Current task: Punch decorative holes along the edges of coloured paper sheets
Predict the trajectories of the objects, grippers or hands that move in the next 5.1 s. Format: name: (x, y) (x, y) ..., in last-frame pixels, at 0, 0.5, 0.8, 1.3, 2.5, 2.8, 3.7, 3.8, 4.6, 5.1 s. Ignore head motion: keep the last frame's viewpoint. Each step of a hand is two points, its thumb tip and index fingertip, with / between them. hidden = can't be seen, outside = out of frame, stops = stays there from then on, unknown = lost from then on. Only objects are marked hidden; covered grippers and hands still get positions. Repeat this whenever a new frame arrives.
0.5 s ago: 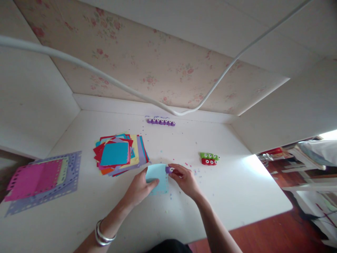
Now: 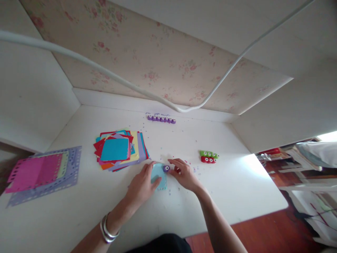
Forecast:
purple craft punch: (166, 169) (166, 167) (166, 167) (165, 167) (167, 168) (169, 169) (221, 150) (228, 153) (205, 147) (202, 148)
left hand: (159, 176)/(155, 162) (161, 182)/(161, 172) (161, 182)/(162, 172) (162, 182)/(162, 172) (163, 182)/(163, 173) (162, 182)/(163, 173) (162, 179)/(164, 172) stops
right hand: (170, 169)/(167, 162) (169, 165)/(166, 165) (169, 165)/(166, 166) (168, 165)/(165, 166) (167, 165)/(168, 167) (172, 167)/(170, 168) (221, 153)/(219, 148) (228, 154)/(225, 150) (208, 148)/(202, 146) (207, 146)/(201, 145)

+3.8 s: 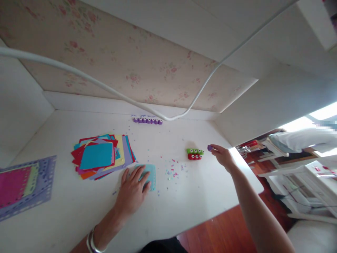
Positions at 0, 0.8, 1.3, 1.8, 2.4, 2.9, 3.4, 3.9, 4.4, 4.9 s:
purple craft punch: (210, 148) (189, 145) stops
purple craft punch: (161, 122) (161, 122) (161, 122) (161, 122) (163, 128) (163, 158) (162, 171) (160, 171) stops
left hand: (148, 181)/(151, 174) (148, 182)/(151, 174) (147, 181)/(150, 174) (147, 182)/(150, 174) (144, 177)/(139, 167) (146, 178)/(142, 165) (140, 178)/(140, 163) (141, 171)/(137, 162) (142, 172)/(140, 166) (141, 172)/(140, 166)
right hand: (211, 150)/(208, 146) (193, 146)/(188, 144) (192, 143)/(187, 143) (182, 136)/(179, 134) (164, 128)/(161, 126) (165, 160)/(164, 155) (164, 175)/(162, 168) (162, 175)/(160, 168) (161, 175)/(159, 168) (159, 176)/(157, 170)

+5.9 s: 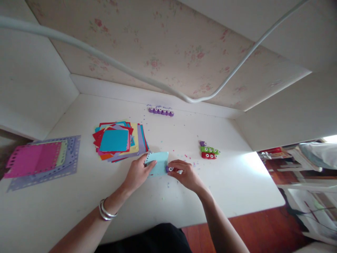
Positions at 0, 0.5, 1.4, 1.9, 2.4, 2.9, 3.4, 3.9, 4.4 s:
purple craft punch: (170, 169) (168, 168) (163, 166) (162, 167) (163, 167) (161, 166) (162, 166) (163, 166) (167, 168)
left hand: (155, 160)/(153, 154) (157, 161)/(154, 155) (157, 172)/(162, 166) stops
right hand: (169, 173)/(167, 168) (169, 171)/(166, 166) (169, 164)/(166, 165) (168, 165)/(165, 165) (168, 166)/(167, 165) (168, 167)/(166, 167) (168, 166)/(166, 166) (166, 167)/(166, 167) (174, 166)/(171, 168)

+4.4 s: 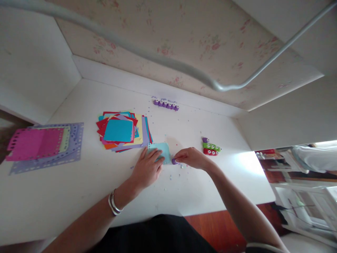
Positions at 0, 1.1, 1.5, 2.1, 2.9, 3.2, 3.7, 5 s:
purple craft punch: (174, 161) (211, 140) stops
purple craft punch: (176, 108) (176, 108) (176, 108) (177, 110) (178, 155) stops
left hand: (162, 164)/(166, 160) (161, 162)/(166, 159) (161, 162)/(166, 159) (160, 156)/(154, 147) (159, 158)/(162, 148) (161, 155)/(153, 137) (161, 151)/(158, 146) (160, 152)/(157, 147)
right hand: (178, 160)/(175, 162) (215, 140)/(211, 138) (216, 132)/(212, 131) (179, 111)/(175, 107) (181, 158)/(179, 153) (182, 158)/(180, 153) (179, 158)/(178, 151) (177, 159)/(176, 153)

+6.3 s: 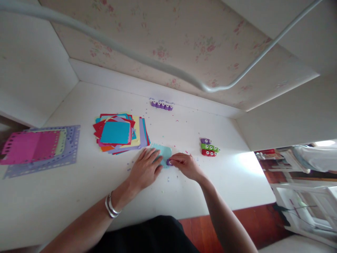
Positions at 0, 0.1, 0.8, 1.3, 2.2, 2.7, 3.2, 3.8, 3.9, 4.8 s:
purple craft punch: (170, 162) (169, 162) (168, 164) (168, 163) (174, 166) (181, 164) (218, 140) (214, 142) stops
purple craft punch: (171, 108) (171, 108) (171, 108) (171, 108) (171, 108) (171, 108) (171, 108) (171, 108) (171, 108) (179, 124)
left hand: (161, 166)/(165, 158) (162, 166)/(165, 159) (162, 166)/(164, 159) (162, 166)/(164, 159) (162, 166)/(164, 159) (162, 166)/(164, 158) (162, 166)/(165, 158) (162, 166)/(165, 158) (162, 165)/(165, 158) (159, 161)/(156, 151)
right hand: (171, 161)/(168, 162) (172, 161)/(168, 162) (171, 162)/(167, 163) (170, 162)/(168, 163) (176, 165)/(173, 165) (183, 165)/(179, 162) (220, 142)/(217, 139) (218, 134)/(213, 130) (210, 129)/(206, 126) (179, 124)/(177, 122)

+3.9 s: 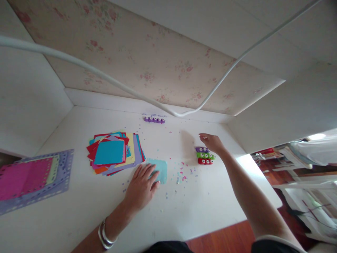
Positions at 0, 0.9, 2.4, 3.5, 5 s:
purple craft punch: (163, 121) (172, 136) (169, 172) (166, 173) (163, 172)
left hand: (158, 181)/(160, 173) (154, 177)/(151, 166) (153, 171)/(151, 173) (152, 171)/(150, 175) (155, 174)/(151, 171)
right hand: (202, 138)/(198, 135) (171, 136)/(170, 134) (168, 176)/(168, 169) (166, 177)/(164, 170) (164, 177)/(161, 170)

